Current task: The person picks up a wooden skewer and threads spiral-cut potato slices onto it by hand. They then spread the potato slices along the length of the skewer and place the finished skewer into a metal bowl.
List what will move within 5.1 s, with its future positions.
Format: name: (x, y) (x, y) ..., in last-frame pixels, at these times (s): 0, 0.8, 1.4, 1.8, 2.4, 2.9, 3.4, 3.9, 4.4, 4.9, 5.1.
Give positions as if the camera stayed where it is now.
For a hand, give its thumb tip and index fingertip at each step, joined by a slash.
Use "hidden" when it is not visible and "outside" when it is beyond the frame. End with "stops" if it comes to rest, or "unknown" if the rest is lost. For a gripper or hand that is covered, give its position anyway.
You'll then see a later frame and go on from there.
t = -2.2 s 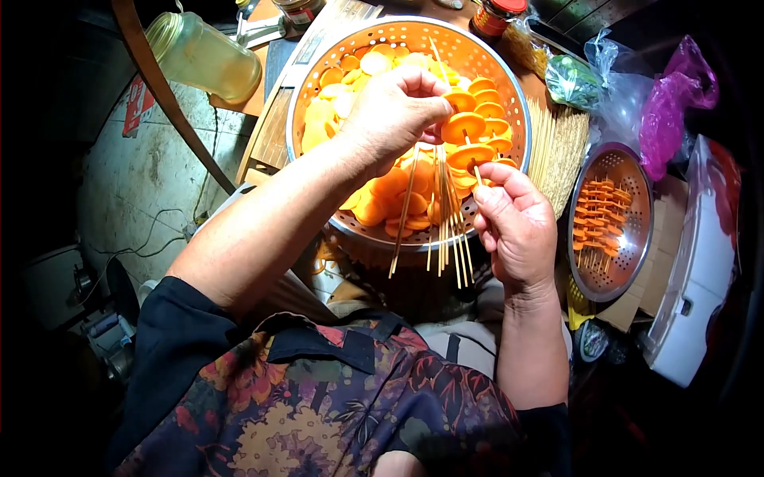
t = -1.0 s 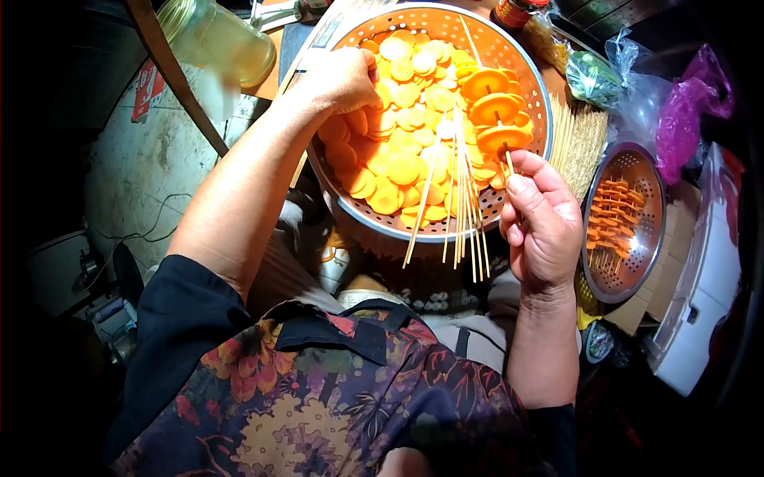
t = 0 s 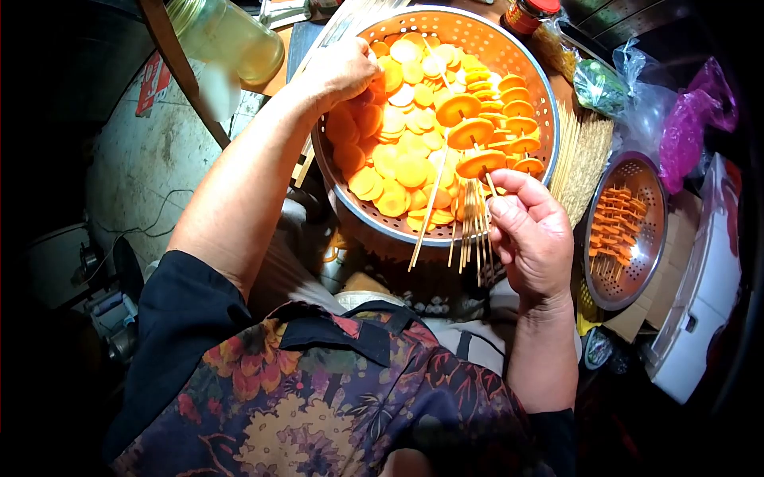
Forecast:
wooden skewer with orange slices: (470, 134) (463, 135) (456, 138) (453, 141) (441, 141) (440, 141) (450, 136) (456, 130) (470, 126) (452, 139) (442, 138)
round orange slice: (458, 110) (451, 112) (444, 114) (439, 119) (431, 122) (429, 122) (439, 115) (446, 108) (460, 102) (440, 116) (431, 117)
round orange slice: hidden hidden hidden hidden (392, 46) (391, 45) (428, 72) (447, 86) (453, 82) (431, 95) (421, 97)
round orange slice: hidden hidden hidden hidden hidden hidden hidden hidden hidden (399, 68) (401, 48)
left hand: (378, 71)/(371, 73) (373, 111)/(374, 98) (397, 88)/(375, 89) (367, 115)/(362, 104) (386, 44)/(383, 36) (391, 48)/(385, 43) (420, 73)/(420, 67) (436, 86)/(435, 78) (397, 99)/(392, 79) (398, 74)/(390, 70) (397, 50)/(393, 46)
right hand: (498, 199)/(491, 179) (492, 201)/(485, 180) (487, 201)/(479, 181) (484, 202)/(476, 184) (475, 208)/(469, 187) (475, 208)/(468, 188) (475, 202)/(470, 183) (479, 195)/(474, 176) (490, 191)/(486, 170) (482, 201)/(475, 181) (474, 205)/(466, 186)

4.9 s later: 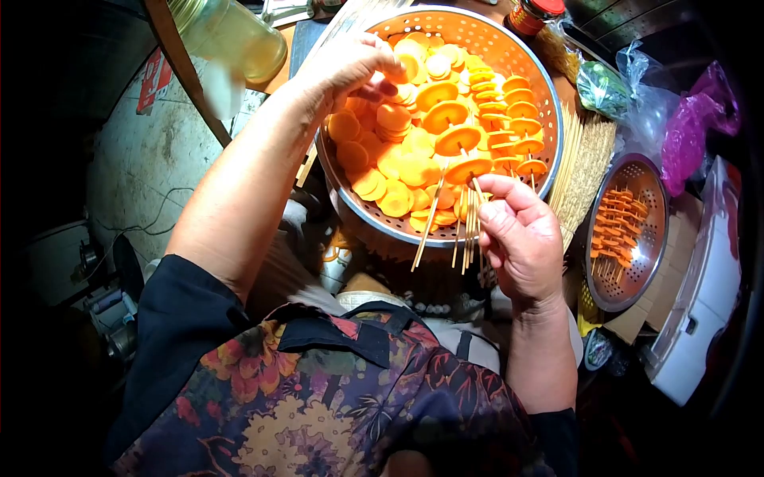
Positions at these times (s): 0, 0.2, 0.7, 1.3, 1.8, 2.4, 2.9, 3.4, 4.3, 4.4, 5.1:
wooden skewer with orange slices: (457, 140) (448, 139) (444, 141) (458, 137) (476, 126) (444, 143) (443, 143) (455, 136) (492, 122) (492, 123) (482, 133)
round orange slice: (445, 117) (437, 118) (433, 122) (447, 114) (466, 102) (430, 121) (430, 122) (444, 112) (484, 97) (483, 98) (473, 111)
round orange slice: (437, 95) (427, 97) (424, 100) (440, 93) (460, 81) (421, 101) (420, 99) (437, 90) (479, 76) (478, 76) (466, 89)
round orange slice: (403, 68) (406, 48) (401, 44) (438, 74) (452, 65) (412, 86) (412, 84) (430, 73) (473, 60) (471, 60) (458, 70)
round orange slice: hidden hidden hidden hidden hidden (397, 62) (398, 47) (430, 55) (468, 44) (466, 45) (452, 54)
left hand: (403, 73)/(395, 69) (403, 50)/(398, 45) (400, 46)/(397, 40) (434, 70)/(428, 68) (398, 82)/(386, 66) (394, 64)/(387, 60) (397, 48)/(395, 46) (421, 58)/(418, 52) (394, 76)/(388, 73) (402, 87)/(398, 84) (426, 105)/(426, 103)
right hand: (487, 203)/(480, 183) (479, 207)/(471, 187) (475, 209)/(468, 189) (479, 201)/(475, 182) (497, 192)/(491, 170) (475, 207)/(468, 186) (473, 208)/(466, 188) (477, 203)/(472, 183) (511, 191)/(505, 168) (513, 191)/(505, 168) (507, 205)/(502, 182)

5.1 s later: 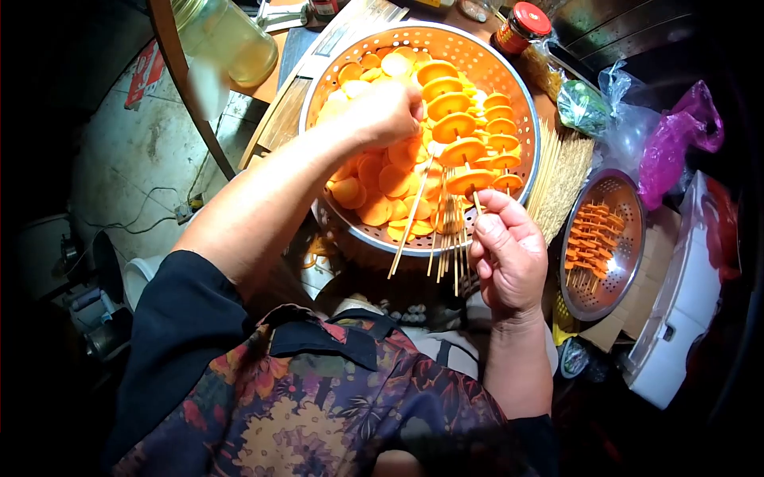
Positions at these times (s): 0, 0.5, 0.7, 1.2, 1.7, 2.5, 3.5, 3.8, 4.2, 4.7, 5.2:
wooden skewer with orange slices: (461, 148) (434, 140) (431, 141) (432, 144) (432, 143) (523, 142) (513, 152) stops
wooden skewer: hidden hidden hidden hidden hidden hidden (469, 193) (465, 194) (442, 190) (441, 191) (457, 185)
round orange slice: (454, 128) (429, 134) (425, 135) (428, 139) (429, 138) (522, 138) hidden hidden hidden hidden hidden
round orange slice: (448, 106) (421, 113) (418, 114) (421, 118) (422, 118) (520, 121) hidden hidden hidden hidden hidden
round orange slice: (442, 88) (414, 95) (410, 96) (414, 100) (416, 100) (517, 107) hidden hidden hidden hidden hidden
round orange slice: (437, 73) (408, 80) (403, 81) (407, 83) (411, 85) (515, 95) hidden hidden hidden hidden hidden
round orange slice: hidden (399, 62) (396, 61) (400, 63) (406, 76) (513, 87) hidden hidden hidden hidden hidden
round orange slice: hidden hidden hidden hidden hidden hidden hidden hidden (401, 113) (409, 105) (452, 140)
left hand: (409, 119)/(409, 117) (398, 58)/(393, 54) (397, 61)/(396, 54) (401, 62)/(402, 55) (408, 67)/(405, 67) (412, 67)/(410, 67) (366, 140)/(366, 128) (373, 136)/(365, 122) (396, 116)/(393, 107) (407, 108)/(404, 103) (436, 144)/(434, 135)
right hand: (482, 217)/(478, 195) (464, 223)/(459, 201) (461, 223)/(456, 201) (461, 225)/(458, 203) (460, 223)/(458, 204) (530, 208)/(533, 190) (471, 224)/(475, 226) (483, 227)/(486, 231) (450, 228)/(454, 230) (448, 223)/(449, 226) (459, 196)/(451, 202)

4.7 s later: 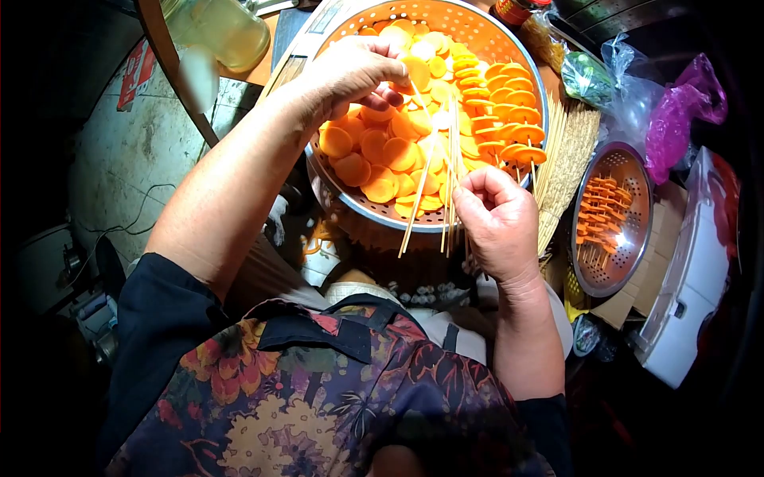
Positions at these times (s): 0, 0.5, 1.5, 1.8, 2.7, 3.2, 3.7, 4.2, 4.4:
wooden skewer: (451, 161) (468, 153) (473, 127) (471, 129) (439, 129) (470, 125) (483, 116) (483, 119) (479, 122)
round orange slice: (412, 74) (459, 107) (480, 141) (477, 146) (458, 165) (474, 143) (490, 139) (490, 144) (485, 145)
round orange slice: hidden hidden hidden (408, 89) (399, 33) (472, 119) (483, 115) (484, 119) (479, 121)
left hand: (409, 77)/(406, 72) (443, 112)/(441, 103) (393, 133)/(389, 118) (413, 92)/(398, 88) (397, 37)/(391, 30) (462, 123)/(463, 112) (417, 127)/(418, 113) (429, 158)/(436, 126) (420, 154)/(433, 132)
right hand: (460, 194)/(462, 198) (471, 165)/(463, 171) (488, 168)/(481, 159) (486, 174)/(479, 168) (471, 194)/(465, 186) (482, 168)/(476, 162) (499, 164)/(491, 155) (499, 170)/(490, 162) (496, 170)/(486, 163)

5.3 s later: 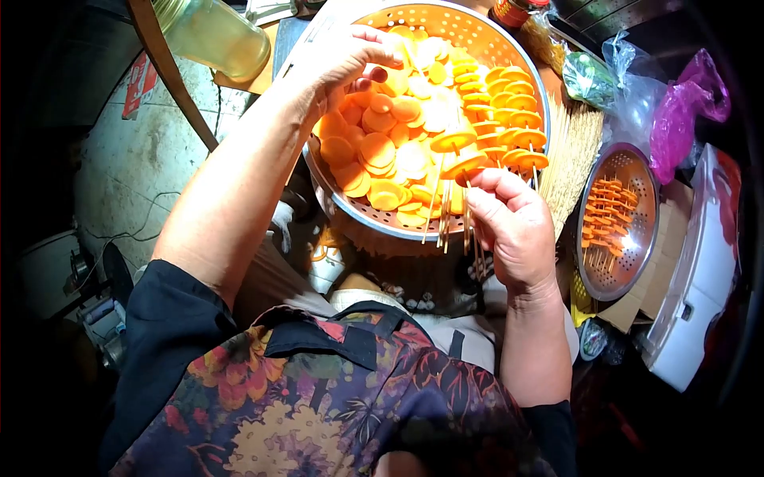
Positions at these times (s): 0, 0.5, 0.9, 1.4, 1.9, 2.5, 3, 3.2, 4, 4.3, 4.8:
wooden skewer: (454, 141) (447, 145) (460, 138) (494, 119) (498, 123) (452, 135) (447, 142) (455, 139) (487, 127) (484, 131) (472, 133)
round orange slice: (464, 166) (459, 171) (471, 164) (503, 145) (505, 147) (464, 163) (459, 168) (466, 166) (494, 151) (491, 157) (481, 158)
round orange slice: (454, 141) (447, 146) (460, 138) (495, 118) (498, 122) (452, 135) (447, 142) (455, 139) (487, 126) (484, 131) (472, 133)
round orange slice: (398, 55) (391, 38) (440, 74) (488, 96) (493, 100) (444, 114) (437, 121) (448, 118) (481, 105) (477, 109) (464, 111)
round orange slice: hidden hidden hidden hidden hidden (401, 36) (394, 34) (429, 56) (475, 83) (469, 89) (458, 92)
left hand: (402, 61)/(392, 53) (388, 44)/(383, 37) (436, 78)/(434, 72) (439, 89)/(440, 77) (427, 114)/(422, 100) (404, 40)/(396, 30) (402, 40)/(395, 30) (422, 65)/(420, 61) (410, 161)/(416, 137) (399, 169)/(416, 148) (400, 168)/(414, 150)
right hand: (474, 193)/(468, 184) (471, 199)/(467, 191) (478, 191)/(472, 184) (508, 171)/(502, 162) (515, 174)/(505, 165) (474, 191)/(468, 181) (468, 197)/(466, 186) (475, 191)/(471, 184) (507, 178)/(500, 169) (504, 184)/(495, 174) (493, 184)/(485, 174)

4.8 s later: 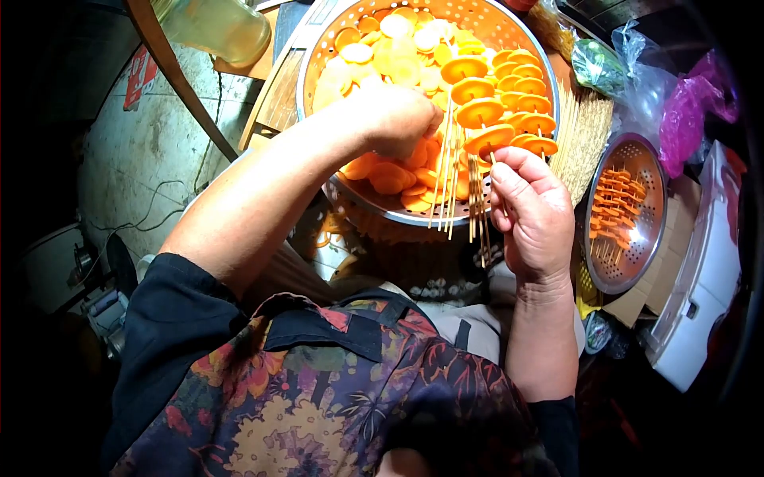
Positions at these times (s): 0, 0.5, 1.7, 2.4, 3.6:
wooden skewer: (480, 113) (457, 123) (463, 121) (486, 107) (446, 129)
round orange slice: (489, 140) (469, 151) (474, 149) (494, 134) (460, 157)
round orange slice: (480, 113) (457, 123) (463, 121) (486, 107) (448, 130)
round orange slice: (472, 91) (447, 99) (455, 97) (478, 83) (437, 108)
round orange slice: (464, 70) (435, 76) (447, 73) (472, 60) (426, 86)
round orange slice: hidden (402, 19) (447, 52) (462, 43) (417, 68)
left hand: (404, 151)/(419, 133) (404, 24)/(393, 19) (436, 53)/(431, 46) (402, 72)/(404, 49) (388, 33)/(386, 30)
right hand: (501, 167)/(493, 156) (481, 181)/(477, 168) (480, 180)/(478, 168) (505, 162)/(498, 152) (473, 182)/(466, 174)

